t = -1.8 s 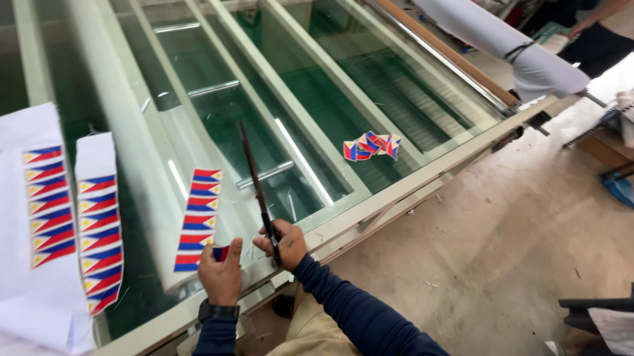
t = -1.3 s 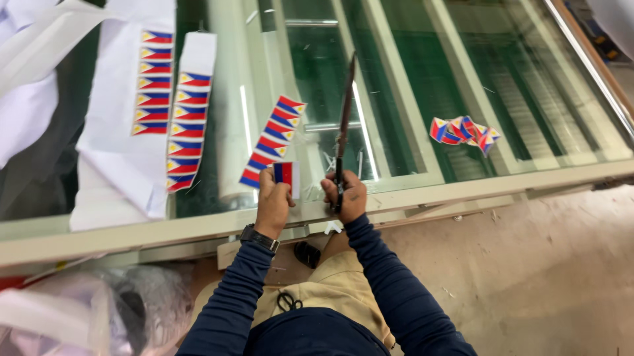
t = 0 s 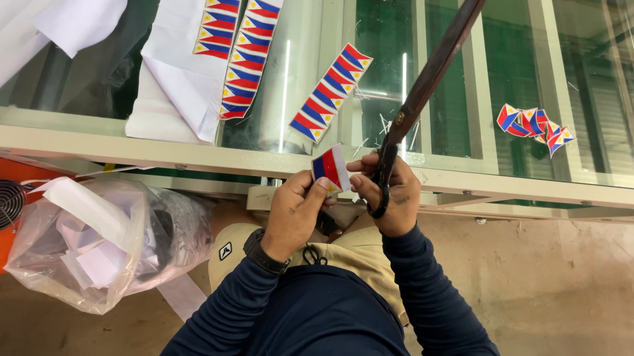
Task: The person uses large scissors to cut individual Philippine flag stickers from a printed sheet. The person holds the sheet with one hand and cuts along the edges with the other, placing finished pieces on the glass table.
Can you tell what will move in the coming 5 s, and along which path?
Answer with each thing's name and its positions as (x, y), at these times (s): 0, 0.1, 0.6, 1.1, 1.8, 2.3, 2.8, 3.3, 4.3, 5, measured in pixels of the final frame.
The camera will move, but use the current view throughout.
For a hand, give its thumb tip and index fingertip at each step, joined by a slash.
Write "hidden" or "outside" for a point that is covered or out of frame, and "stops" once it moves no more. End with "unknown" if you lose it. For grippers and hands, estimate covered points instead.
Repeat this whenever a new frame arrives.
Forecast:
large black scissors: (408, 111) (400, 108) (397, 117) (367, 187) (365, 210) (361, 209) (367, 208) (371, 209) (379, 212) (378, 210)
single Philippine flag sticker: (331, 169) (329, 173) (329, 179) (301, 150) (293, 141) (313, 136) (327, 134) (333, 133) (339, 137) (348, 142)
left hand: (323, 179)/(334, 179) (322, 179)/(333, 182) (320, 180)/(333, 188) (299, 162)/(305, 167) (295, 155)/(299, 158) (316, 152)/(316, 155) (329, 150)/(329, 155) (337, 149)/(335, 154) (342, 155)/(339, 160) (348, 161)/(347, 156)
right hand: (357, 178)/(367, 162) (351, 177)/(361, 161) (353, 195)/(360, 178) (363, 253)/(368, 219) (390, 267)/(363, 243) (384, 268)/(360, 243) (389, 272)/(364, 244) (392, 275)/(367, 246) (385, 285)/(376, 258) (395, 285)/(373, 252)

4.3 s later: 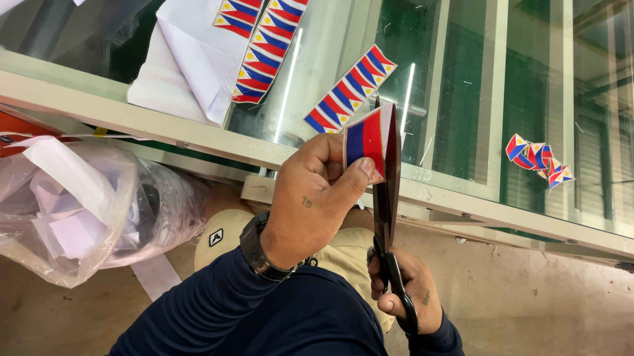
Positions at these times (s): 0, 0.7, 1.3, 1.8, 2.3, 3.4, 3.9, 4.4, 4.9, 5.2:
large black scissors: (384, 225) (386, 223) (385, 220) (389, 216) (394, 217) (392, 216) (395, 215) (475, 120) (474, 129) (400, 215)
single Philippine flag sticker: (367, 144) (376, 152) (370, 150) (377, 156) (384, 158) (386, 173) (385, 176) (366, 217) (369, 192) (365, 146)
left hand: (367, 164)/(361, 168) (373, 172)/(371, 166) (375, 152)/(366, 162) (383, 158)/(378, 159) (392, 160)/(391, 156) (390, 158)/(396, 155) (392, 162)/(398, 159) (366, 181)/(360, 207) (385, 193)/(384, 197) (389, 154)/(389, 142)
right hand: (384, 303)/(372, 270) (397, 306)/(372, 265) (398, 309)/(371, 266) (399, 304)/(370, 261) (395, 303)/(379, 272) (400, 303)/(377, 264) (398, 297)/(381, 265) (391, 211)/(408, 190) (393, 220)/(403, 202) (413, 306)/(372, 251)

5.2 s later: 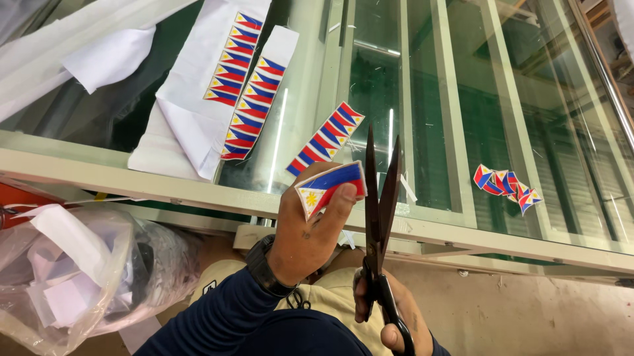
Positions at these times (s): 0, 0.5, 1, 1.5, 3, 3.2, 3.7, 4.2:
large black scissors: (375, 247) (373, 249) (375, 250) (377, 250) (407, 227) (447, 159) (388, 238) (381, 260)
single Philippine flag sticker: (332, 188) (346, 189) (350, 190) (352, 191) (349, 203) (356, 235) (347, 185) (355, 184)
left hand: (351, 193)/(352, 183) (363, 189)/(364, 184) (365, 191)/(365, 181) (368, 192)/(368, 182) (369, 210)/(371, 193) (363, 256)/(362, 245) (350, 200)/(351, 202) (361, 197)/(356, 203)
right hand: (392, 332)/(357, 286) (383, 331)/(359, 292) (384, 333)/(360, 294) (383, 333)/(367, 304) (399, 315)/(380, 270) (383, 257)/(395, 231) (409, 321)/(367, 274) (399, 345)/(364, 291)

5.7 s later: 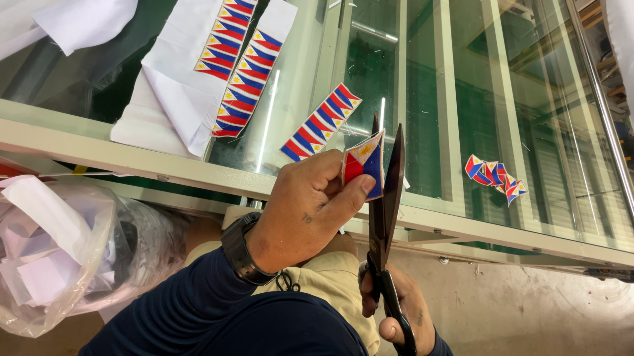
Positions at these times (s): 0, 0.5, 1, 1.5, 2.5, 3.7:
large black scissors: (380, 242) (380, 243) (379, 241) (380, 238) (373, 234) (362, 205)
single Philippine flag sticker: (364, 166) (364, 169) (364, 170) (365, 173) (359, 182) (356, 170)
left hand: (368, 183)/(353, 192) (369, 185)/(355, 193) (368, 186)/(356, 192) (368, 187)/(357, 193) (366, 174)/(351, 189) (366, 145)/(361, 165)
right hand: (390, 327)/(366, 288) (395, 327)/(363, 283) (394, 327)/(362, 278) (389, 323)/(368, 287) (390, 321)/(359, 280) (380, 277)/(350, 243)

